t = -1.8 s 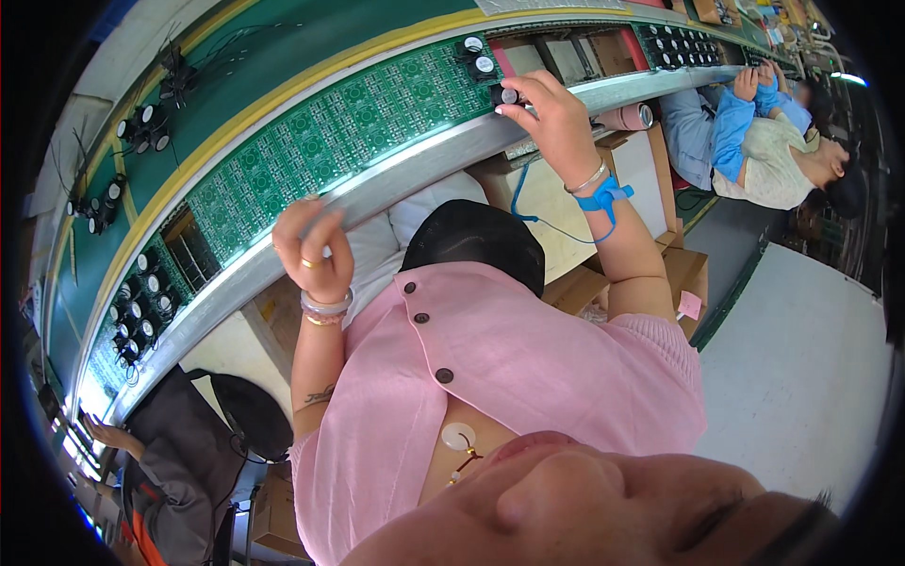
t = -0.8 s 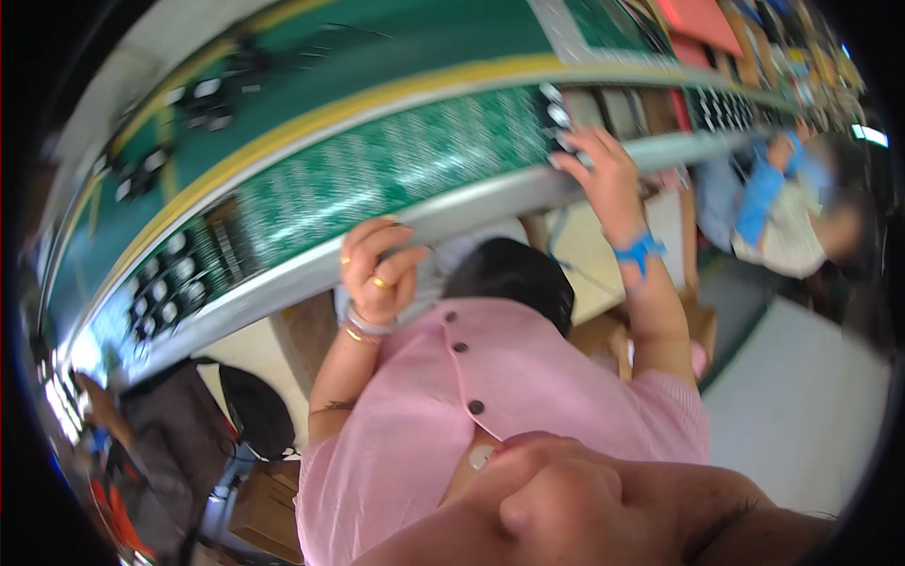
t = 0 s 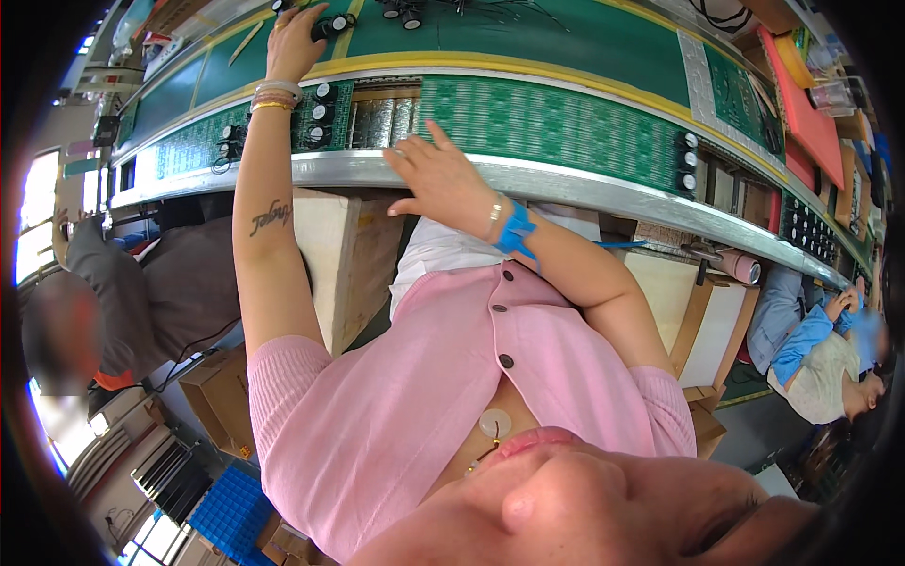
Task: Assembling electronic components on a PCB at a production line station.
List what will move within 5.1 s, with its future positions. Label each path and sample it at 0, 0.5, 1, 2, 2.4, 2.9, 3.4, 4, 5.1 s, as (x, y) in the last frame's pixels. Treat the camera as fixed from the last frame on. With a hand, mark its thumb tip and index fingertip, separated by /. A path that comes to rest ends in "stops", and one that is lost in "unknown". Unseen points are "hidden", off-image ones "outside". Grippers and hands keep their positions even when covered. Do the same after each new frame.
black capacitor with silver top: (322, 28) (392, 87) (496, 166) (695, 152) (694, 150) stops
black capacitor with silver top: hidden hidden hidden hidden hidden hidden (314, 34) hidden (479, 232)
long green circuit board panel: (563, 130) (606, 140) stops
left hand: (320, 33)/(327, 3) (382, 83)/(396, 62) (499, 184)/(494, 149) (499, 172)/(509, 163) (500, 176)/(512, 169) (499, 166)/(506, 157) (310, 48)/(313, 24) (348, 40)/(345, 13) (470, 236)/(482, 213)
right hand: (397, 211)/(394, 150) (479, 197)/(485, 143) (505, 208)/(521, 147) (697, 163)/(701, 145) (696, 161)/(700, 145) (689, 154)/(693, 135) (460, 243)/(441, 224) (456, 180)/(444, 157) (722, 250)/(742, 276)

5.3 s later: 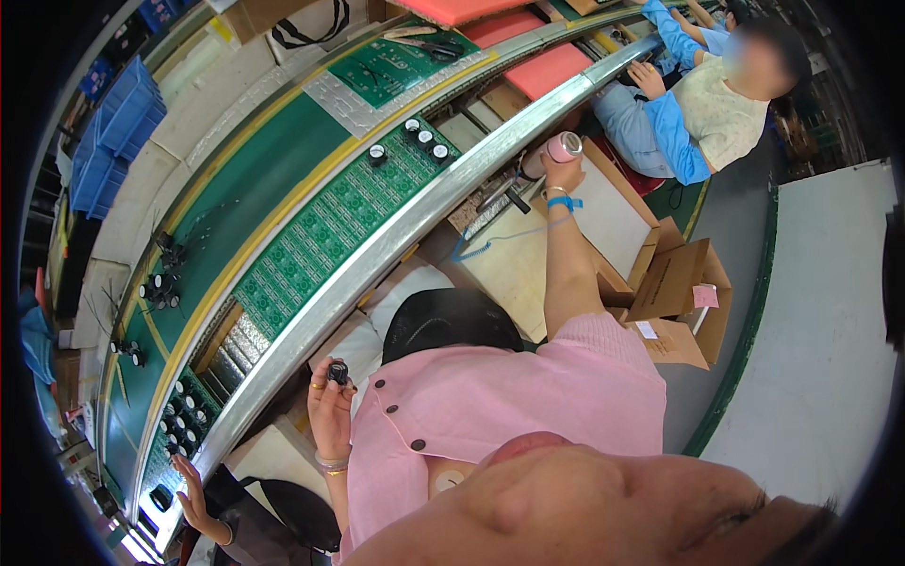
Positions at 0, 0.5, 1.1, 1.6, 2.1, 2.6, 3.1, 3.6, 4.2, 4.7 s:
black capacitor with silver top: (338, 372) (345, 374) (301, 435) (302, 442) (282, 449) (323, 367) (402, 172) (397, 168) stops
pink thermos bottle: (554, 153) (564, 87) (153, 534) (160, 541) outside outside hidden hidden hidden hidden
left hand: (335, 385)/(330, 360) (344, 379)/(342, 354) (304, 436)/(292, 416) (303, 442)/(289, 423) (281, 457)/(269, 434) (327, 363)/(309, 335) (329, 343)/(308, 323) (314, 348)/(300, 336) (320, 346)/(311, 336) (178, 340)/(170, 334)
right hand: (541, 153)/(575, 146) (569, 107)/(636, 28) (157, 486)/(103, 478) (169, 514)/(109, 479) (227, 555)/(174, 536) (341, 375)/(303, 361) (414, 186)/(405, 163) (413, 176)/(401, 162) (410, 173)/(406, 159) (415, 175)/(402, 153)

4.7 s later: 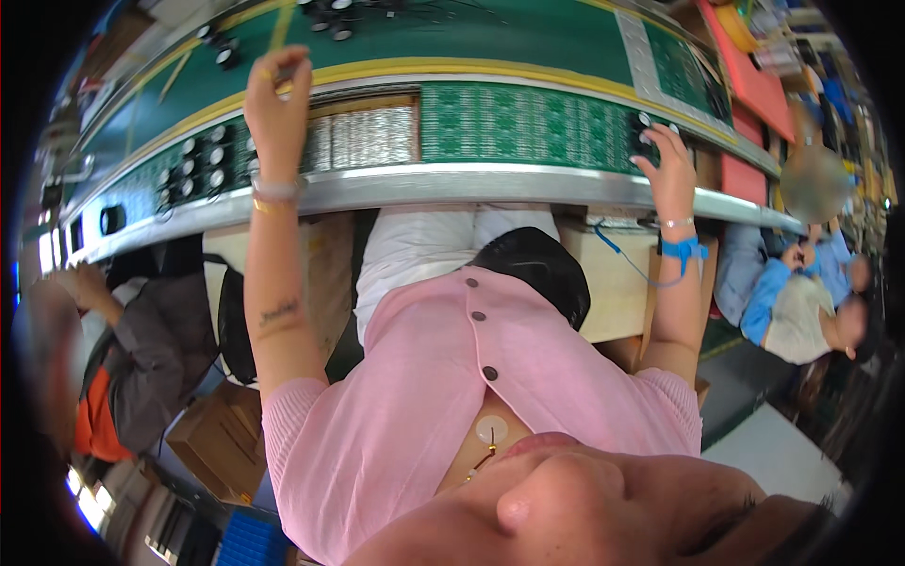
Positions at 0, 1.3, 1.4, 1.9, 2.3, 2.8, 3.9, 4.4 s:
black capacitor with silver top: hidden (636, 182) (654, 169) (643, 162) (643, 164) (779, 221) stops
green circuit board panel with rows of capacitors: (184, 175) (184, 175) (184, 175) (184, 175) (184, 175) (184, 172) (266, 161) (365, 139)
left hand: (311, 66)/(308, 54) (469, 195)/(471, 158) (414, 176)/(422, 160) (403, 174)/(420, 167) (405, 175)/(423, 166) (180, 189)/(149, 194) (228, 194)/(210, 178) (291, 178)/(260, 145)
right hand: (640, 158)/(651, 137) (603, 203)/(612, 177) (648, 183)/(660, 166) (638, 177)/(646, 163) (638, 173)/(647, 164) (499, 199)/(502, 146) (418, 242)/(400, 199) (337, 232)/(321, 202)

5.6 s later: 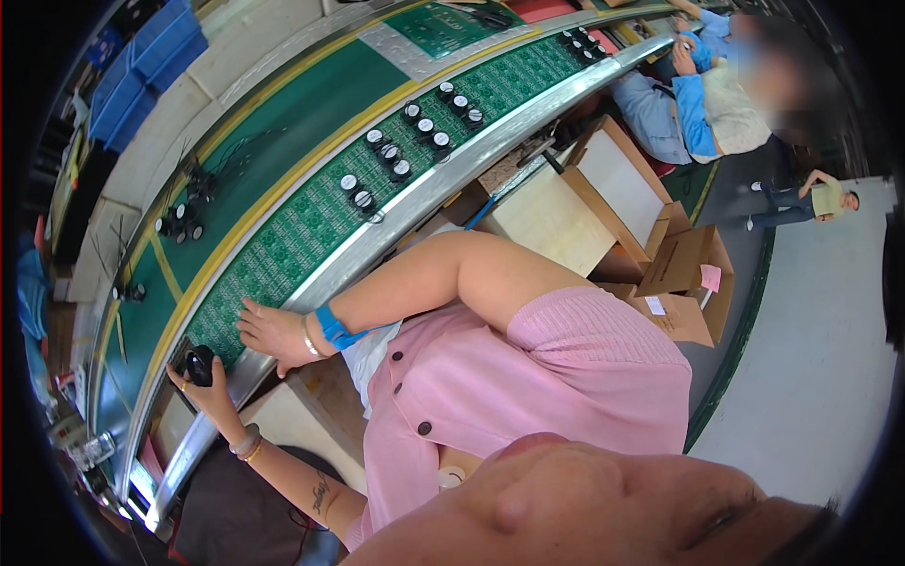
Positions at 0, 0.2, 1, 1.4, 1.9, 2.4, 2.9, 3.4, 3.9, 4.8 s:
green circuit board panel with rows of capacitors: (328, 212) (358, 181) (543, 62) (597, 38) (597, 38) (597, 38) (597, 38) hidden hidden hidden
round black lid: (199, 365) (232, 330) (350, 158) (186, 353) (140, 405) (121, 382) (121, 382) (121, 382) (121, 382) hidden
left hand: (213, 359)/(171, 363) (247, 333)/(193, 313) (348, 197)/(299, 133) (226, 338)/(174, 334) (149, 378)/(136, 407) (159, 366)/(138, 397) (171, 305)/(139, 305) (168, 288)/(137, 290) (223, 439)/(206, 466) (242, 307)/(218, 297)
right hand: (281, 375)/(244, 332) (310, 343)/(277, 304) (447, 152)/(450, 136) (539, 71)/(536, 63) (377, 251)/(363, 228) (383, 246)/(376, 226) (388, 248)/(381, 238) (392, 244)/(385, 239) (380, 240)/(373, 232) (375, 209)/(378, 196)

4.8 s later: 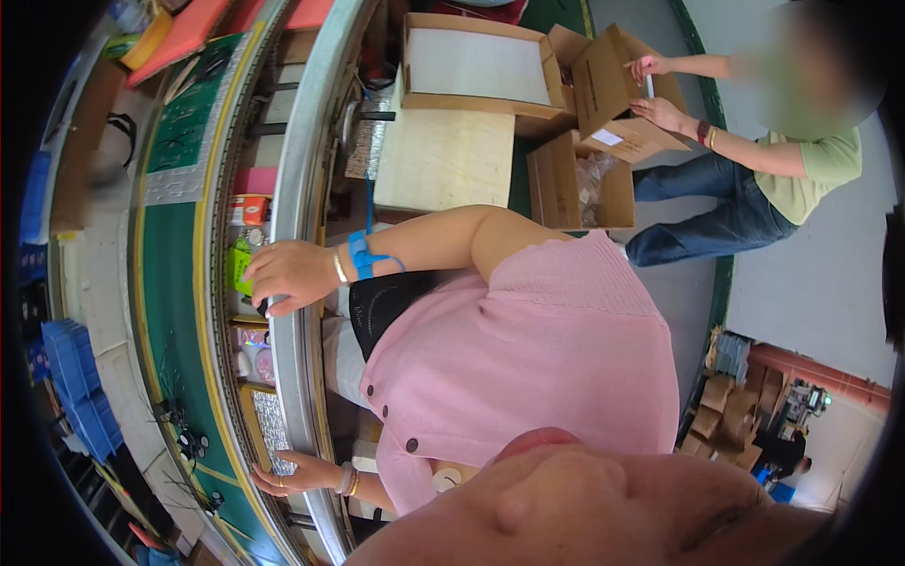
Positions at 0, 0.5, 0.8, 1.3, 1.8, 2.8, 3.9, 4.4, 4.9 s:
black capacitor with cable tie: (219, 501) (219, 501) (219, 501) (219, 501) (219, 501) (219, 501) hidden (249, 503) (363, 442)
left hand: (272, 455)/(253, 466) (273, 457)/(255, 468) (269, 452)/(251, 463) (291, 440)/(270, 452) (279, 440)/(264, 444) unknown
right hand: (273, 322)/(266, 309) (277, 327)/(267, 313) (276, 320)/(266, 306) (297, 293)/(273, 294) (266, 229)/(266, 246) (269, 240)/(272, 251) (276, 271)/(277, 279) (278, 350)/(270, 348) (339, 399)/(327, 395)

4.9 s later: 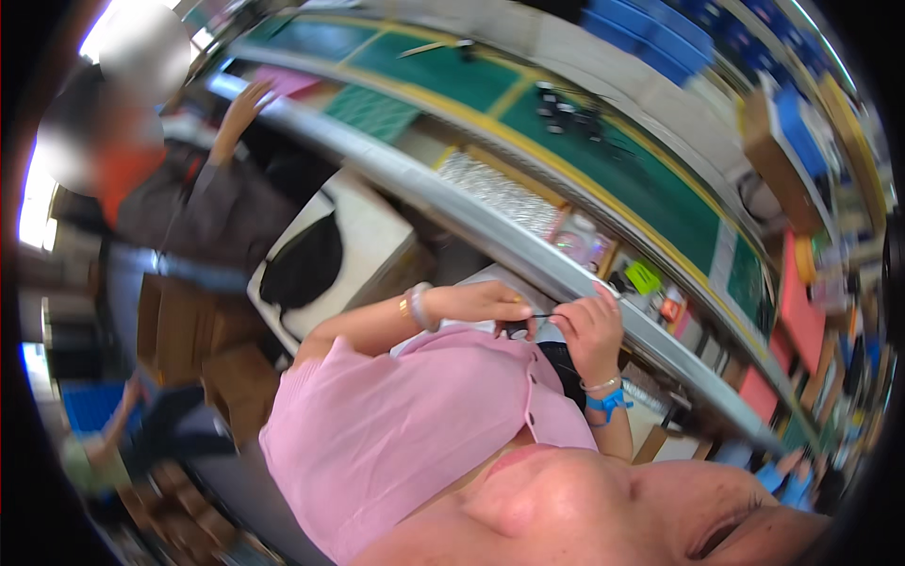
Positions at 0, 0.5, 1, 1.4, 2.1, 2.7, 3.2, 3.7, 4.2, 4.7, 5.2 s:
black capacitor with cable tie: (518, 324) (503, 330) (522, 331) (527, 309) (551, 334) (539, 321) (542, 314) (571, 313) (561, 275) (560, 280) (566, 273)
small green circuit board panel: (371, 112) (371, 112) (378, 123) (454, 152) (580, 231) stops
left hand: (533, 319)/(531, 338) (503, 338)/(504, 333) (420, 138)/(388, 119) (467, 184)/(445, 158) (568, 323)/(570, 341) (554, 304)/(556, 318) (566, 307)/(554, 325) (566, 327)/(586, 332) (553, 305)/(574, 304) (547, 312)/(557, 303) (559, 302)/(564, 299)
right hand: (551, 318)/(564, 313) (546, 338)/(557, 330) (586, 326)/(594, 325) (584, 309)/(591, 308) (614, 312)/(626, 304) (623, 284)/(635, 276) (640, 290)/(653, 280) (619, 271)/(626, 271) (606, 288)/(609, 285) (569, 296)/(570, 309) (551, 307)/(569, 283)

